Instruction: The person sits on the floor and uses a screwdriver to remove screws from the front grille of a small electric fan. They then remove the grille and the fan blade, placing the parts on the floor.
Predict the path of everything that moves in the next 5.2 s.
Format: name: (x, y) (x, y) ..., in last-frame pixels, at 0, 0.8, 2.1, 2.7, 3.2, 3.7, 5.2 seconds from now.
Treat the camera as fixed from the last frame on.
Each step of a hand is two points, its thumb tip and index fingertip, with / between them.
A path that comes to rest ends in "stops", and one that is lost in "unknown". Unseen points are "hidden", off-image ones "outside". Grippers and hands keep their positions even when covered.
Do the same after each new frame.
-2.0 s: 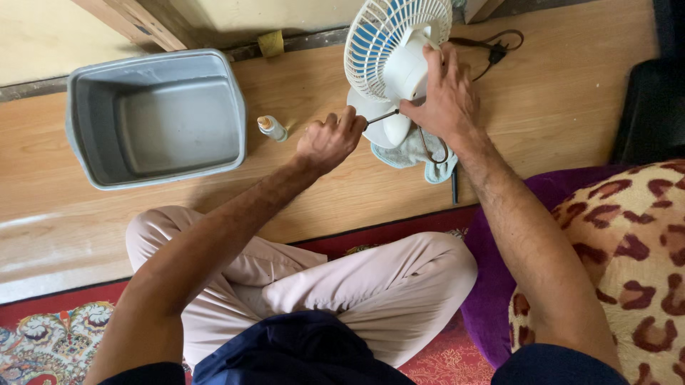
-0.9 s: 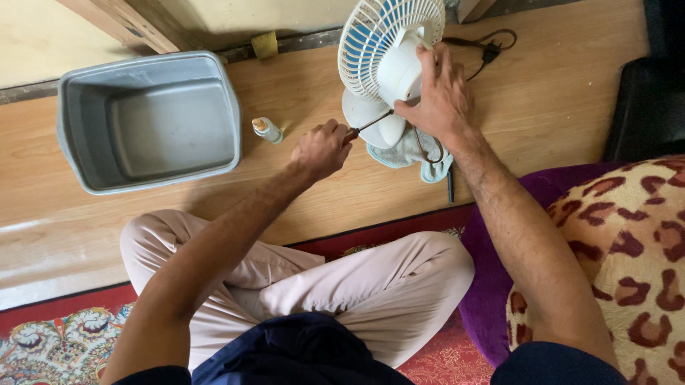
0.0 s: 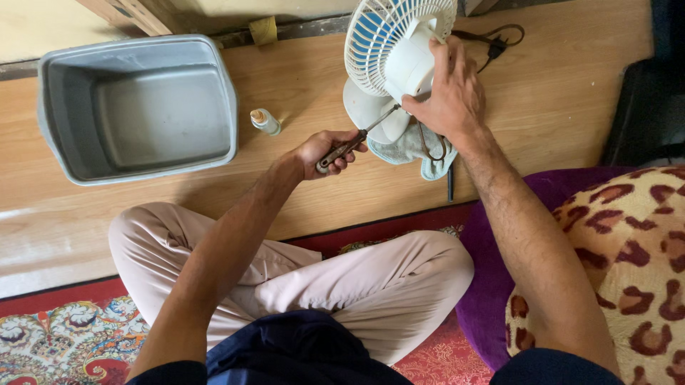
screwdriver with patterned handle: (359, 138) (358, 130) (354, 122) (360, 131) stops
left hand: (355, 132)/(361, 150) (359, 140)/(346, 133) (352, 131)/(342, 122) (359, 135)/(350, 137) (359, 142)/(348, 141) (361, 126)/(341, 144) (364, 128)/(354, 155)
right hand: (408, 100)/(437, 41) (407, 102)/(434, 42) (407, 97)/(434, 37) (411, 97)/(439, 46) (418, 90)/(454, 48) (416, 94)/(450, 51) (414, 95)/(442, 43)

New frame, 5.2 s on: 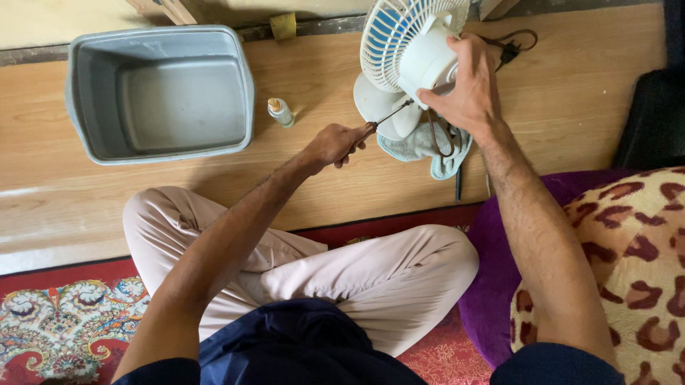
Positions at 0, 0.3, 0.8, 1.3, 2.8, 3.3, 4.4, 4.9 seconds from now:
left hand: (371, 125)/(361, 152) (369, 140)/(354, 143) (371, 129)/(357, 139) (372, 141)/(358, 138) (367, 127)/(348, 122) (372, 123)/(362, 143) (364, 137)/(349, 135) (367, 132)/(352, 150)

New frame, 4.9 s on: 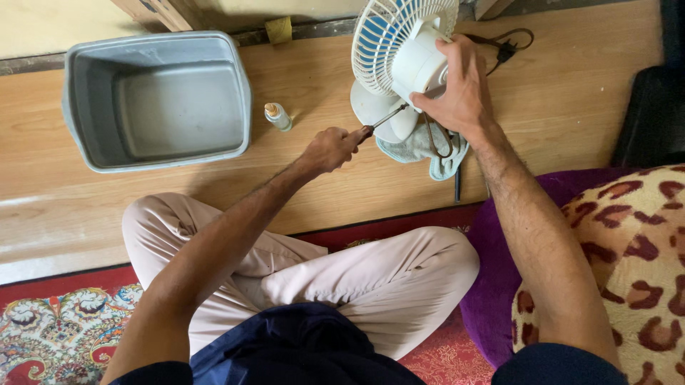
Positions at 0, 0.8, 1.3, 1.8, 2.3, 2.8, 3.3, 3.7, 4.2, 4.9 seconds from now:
left hand: (365, 135)/(351, 154) (361, 123)/(355, 133) (367, 132)/(349, 135) (366, 146)/(352, 143) (366, 137)/(356, 140) (376, 140)/(374, 150) (370, 135)/(380, 152) (361, 138)/(359, 132) (365, 139)/(353, 134) (366, 147)/(360, 140)

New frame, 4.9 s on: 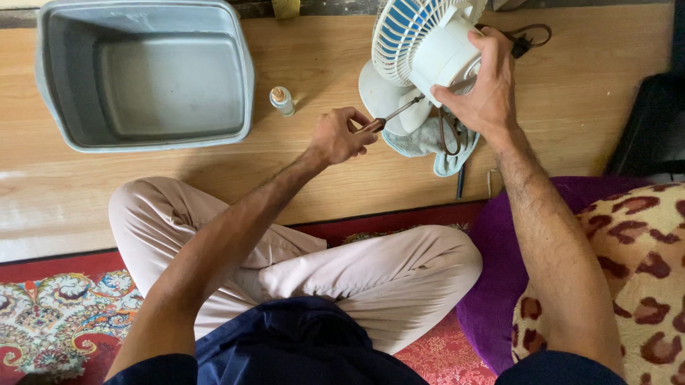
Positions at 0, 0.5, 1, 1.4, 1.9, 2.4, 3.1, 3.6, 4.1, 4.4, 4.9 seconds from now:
left hand: (373, 137)/(366, 129) (376, 137)/(364, 128) (385, 148)/(364, 134) (376, 129)/(356, 146) (374, 134)/(363, 125) (383, 148)/(364, 129) (381, 126)/(369, 128) (374, 130)/(360, 130) (374, 136)/(365, 132) (377, 125)/(362, 126) (374, 134)/(361, 127)

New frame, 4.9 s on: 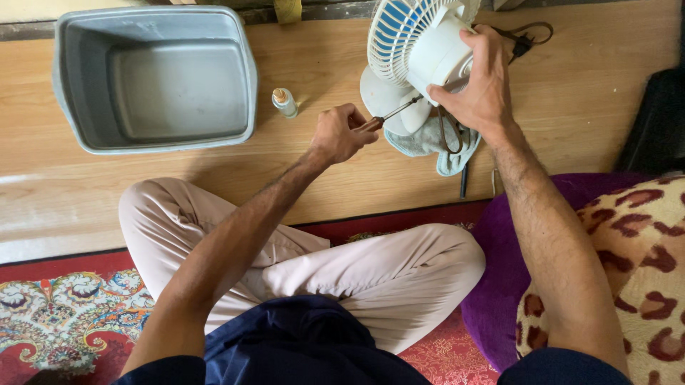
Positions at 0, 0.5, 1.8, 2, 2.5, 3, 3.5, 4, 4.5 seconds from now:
screwdriver with patterned handle: (377, 123) (377, 125) (380, 124) (380, 125) (380, 120) (374, 125) (393, 121) (398, 96) (401, 92)
left hand: (375, 135)/(362, 129) (377, 147)/(362, 127) (381, 127)/(369, 132) (381, 141)/(367, 128) (379, 124)/(369, 129) (369, 144)/(361, 133) (393, 135)/(378, 126) (419, 114)/(403, 104) (419, 108)/(407, 96)

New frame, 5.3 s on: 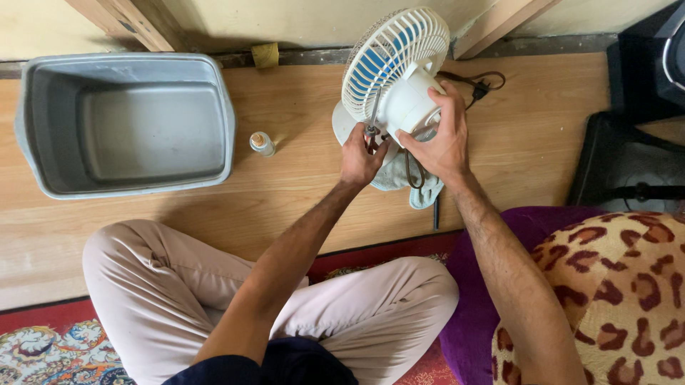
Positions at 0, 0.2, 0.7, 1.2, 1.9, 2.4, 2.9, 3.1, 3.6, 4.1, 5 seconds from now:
screwdriver with patterned handle: (371, 128) (374, 129) (378, 127) (380, 128) (378, 131) (338, 157) (333, 166) (331, 171) (327, 179) (331, 173) (331, 173)
left hand: (389, 143)/(375, 135) (388, 143)/(373, 134) (384, 139)/(371, 132) (383, 140)/(374, 130) (382, 140)/(372, 132) (334, 166)/(329, 159) (325, 176)/(325, 157) (322, 180)/(325, 165) (331, 189)/(326, 171) (360, 184)/(351, 154) (392, 147)/(382, 118)
right hand: (400, 133)/(432, 91) (400, 133)/(432, 92) (398, 133)/(429, 92) (398, 134)/(429, 93) (399, 133)/(430, 90) (397, 134)/(428, 91) (396, 135)/(428, 92) (396, 135)/(427, 93) (395, 134)/(425, 90) (394, 134)/(424, 90) (395, 134)/(419, 94)

